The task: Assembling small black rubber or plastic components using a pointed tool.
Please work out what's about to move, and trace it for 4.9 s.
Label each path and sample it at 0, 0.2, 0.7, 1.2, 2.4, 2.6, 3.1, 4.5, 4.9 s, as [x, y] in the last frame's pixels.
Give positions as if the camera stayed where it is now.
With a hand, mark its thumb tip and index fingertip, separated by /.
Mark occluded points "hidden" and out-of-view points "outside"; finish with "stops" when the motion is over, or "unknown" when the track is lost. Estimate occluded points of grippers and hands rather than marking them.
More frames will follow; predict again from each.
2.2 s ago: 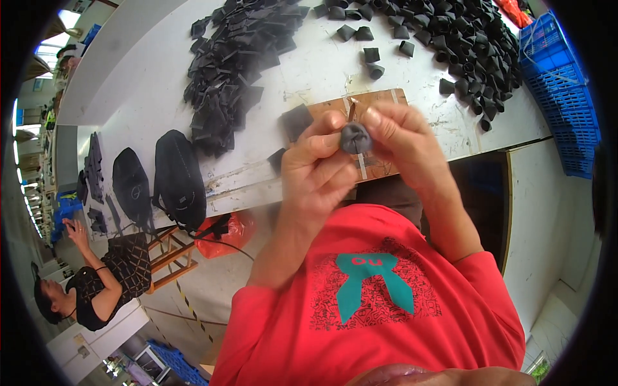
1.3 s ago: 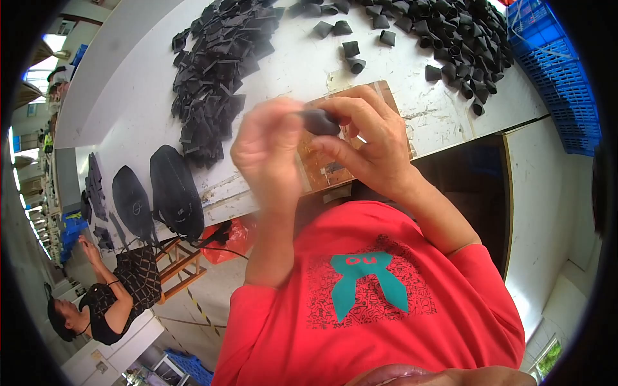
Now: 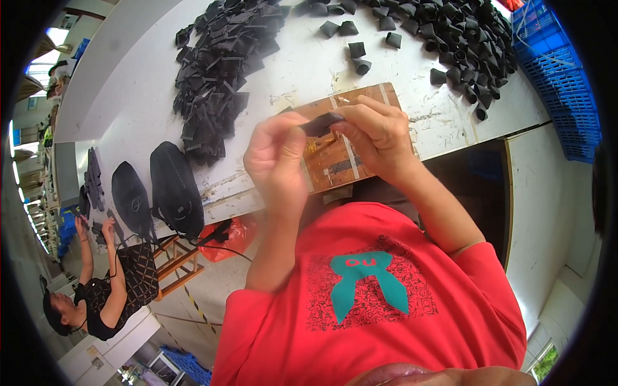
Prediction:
small black fabric sleeve: [321, 124] [319, 120] [314, 113] [340, 138] hidden hidden hidden hidden hidden
small black fabric sleeve: [278, 130] [278, 130] [278, 130] [278, 130] [284, 127] [315, 151] [324, 175] stops
left hand: [294, 128]/[297, 122] [327, 123]/[323, 111] [320, 117]/[316, 115] [336, 156]/[323, 145] [281, 133]/[274, 137] [303, 156]/[296, 154] [312, 174]/[314, 175] stops
right hand: [336, 124]/[338, 119] [337, 142]/[332, 122] [336, 117]/[342, 117] [360, 143]/[352, 159] [387, 103]/[385, 100] [321, 157]/[322, 157] [327, 164]/[331, 175] [325, 167]/[338, 177] [323, 168]/[340, 175]

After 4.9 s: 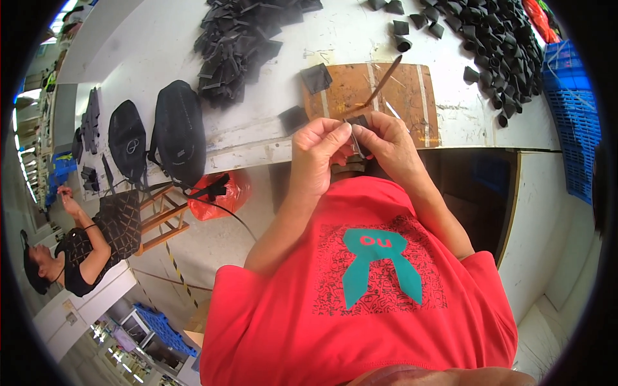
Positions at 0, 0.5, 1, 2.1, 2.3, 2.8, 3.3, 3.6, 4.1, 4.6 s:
small black fabric sleeve: [357, 133] [351, 115] [373, 120] [379, 82] [382, 76] [369, 60] [388, 52] hidden hidden hidden
small black fabric sleeve: [316, 78] [316, 78] [316, 78] [316, 78] [315, 79] [315, 80] [315, 81] [314, 82] [354, 123] [367, 122]
left hand: [344, 127]/[345, 131] [350, 126]/[351, 131] [362, 125]/[360, 114] [363, 69]/[367, 59] [369, 66]/[360, 45] [331, 57]/[341, 53] [326, 57]/[329, 56] [305, 74]/[296, 73] [337, 113]/[340, 106] [355, 116]/[356, 115]
right hand: [355, 130]/[370, 141] [360, 132]/[368, 125] [382, 118]/[381, 119] [388, 58]/[383, 87] [388, 59]/[389, 81] [382, 81]/[391, 63] [422, 58]/[416, 64] [405, 88]/[391, 100] [358, 111]/[352, 114] [368, 112]/[368, 111]

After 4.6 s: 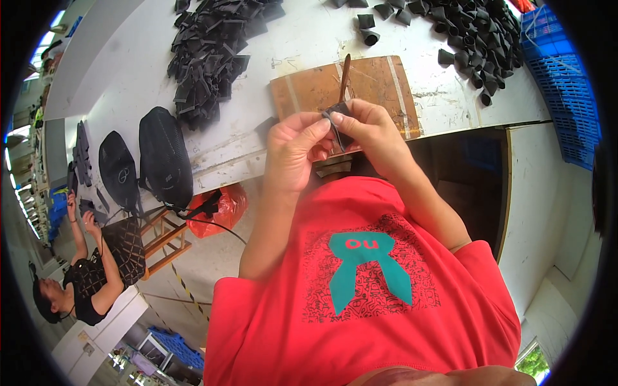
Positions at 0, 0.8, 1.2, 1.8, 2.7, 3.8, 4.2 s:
small black fabric sleeve: [339, 124] [329, 121] [343, 70] [327, 73] [317, 82] [352, 100] [337, 132]
left hand: [321, 122]/[323, 120] [321, 118]/[316, 108] [313, 70]/[322, 51] [300, 65]/[306, 53] [313, 74]/[309, 74] [344, 119]/[338, 102] [335, 139]/[335, 132]
right hand: [335, 115]/[336, 113] [352, 112]/[350, 120] [344, 46]/[345, 74] [333, 92]/[347, 65] [341, 90]/[346, 82] [373, 94]/[364, 111] [364, 117]/[357, 129]

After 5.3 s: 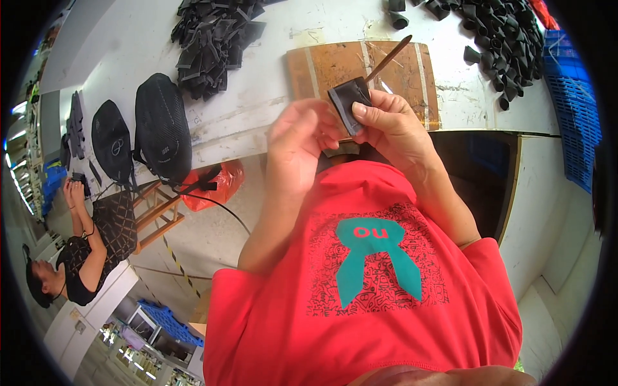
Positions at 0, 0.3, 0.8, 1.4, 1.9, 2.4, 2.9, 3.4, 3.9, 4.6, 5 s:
small black fabric sleeve: [351, 105] [354, 118] [362, 112] [376, 108] [369, 109] [366, 114] [397, 94] [411, 52] [402, 32] [395, 27] hidden
left hand: [307, 112]/[321, 102] [329, 114]/[333, 113] [341, 117]/[341, 116] [346, 109]/[348, 105] [350, 112]/[350, 109] [342, 108]/[337, 97] [355, 91]/[358, 82] [368, 49]/[362, 29] [327, 31]/[340, 24] [361, 59]/[358, 55] [248, 36]/[240, 31]
right hand: [354, 105]/[344, 106] [355, 117]/[347, 119] [359, 122]/[361, 116] [375, 120]/[367, 105] [364, 127]/[363, 114] [368, 111]/[369, 108] [398, 82]/[389, 104] [394, 41]/[385, 61] [387, 63]/[397, 46] [436, 35]/[431, 38] [394, 64]/[395, 57]

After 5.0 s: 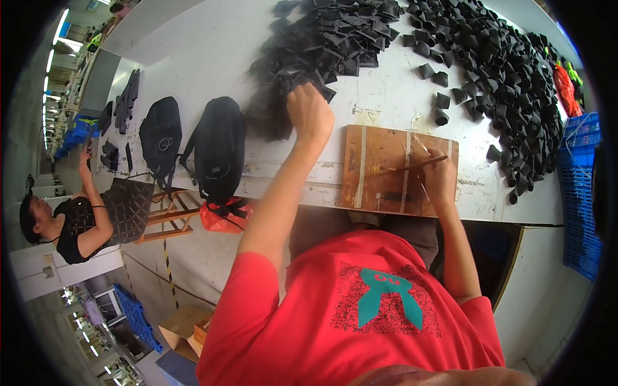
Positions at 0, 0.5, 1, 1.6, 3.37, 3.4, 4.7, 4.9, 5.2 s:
bunch of flat black fabric sleeves: [309, 87] [301, 80] [355, 106] [360, 145] [365, 134] stops
small black fabric sleeve: hidden hidden hidden hidden [409, 196] [406, 196] [425, 162] stops
left hand: [318, 100]/[313, 92] [313, 85]/[313, 85] [354, 116]/[355, 116] [335, 138]/[337, 131] [400, 192]/[398, 192] [399, 190]/[397, 190] [424, 152]/[430, 141] [428, 157]/[435, 152] [414, 149]/[418, 141]
right hand: [427, 156]/[430, 151] [427, 161]/[426, 158] [426, 157]/[426, 154] [436, 166]/[437, 164] [403, 202]/[408, 197] [406, 202]/[410, 197] [428, 173]/[441, 158] [422, 176]/[441, 157] [422, 173]/[438, 159]

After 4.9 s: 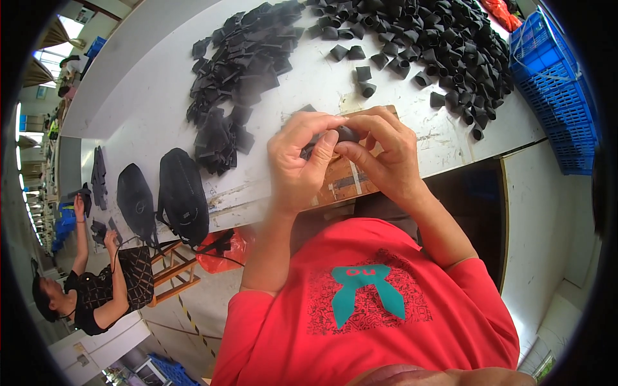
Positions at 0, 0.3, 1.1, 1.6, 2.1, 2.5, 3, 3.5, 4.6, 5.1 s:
small black fabric sleeve: [337, 137] [332, 137] [324, 139] [330, 136] hidden hidden hidden hidden hidden hidden
small black fabric sleeve: hidden hidden hidden hidden hidden hidden [321, 174] [334, 167] [336, 144] [331, 136]
left hand: [334, 132]/[339, 124] [314, 131]/[316, 121] [322, 134]/[321, 118] [334, 139]/[330, 129] [312, 144]/[309, 144] [307, 143]/[303, 140] [310, 174]/[310, 167] [328, 174]/[328, 173] [314, 139]/[319, 127] [308, 131]/[310, 123]
right hand: [339, 151]/[349, 126] [336, 149]/[344, 129] [345, 139]/[347, 129] [338, 136]/[343, 127] [370, 134]/[364, 145] [337, 173]/[337, 180] [328, 165]/[324, 168] [343, 165]/[349, 152] [340, 121]/[339, 141] [329, 156]/[342, 123]

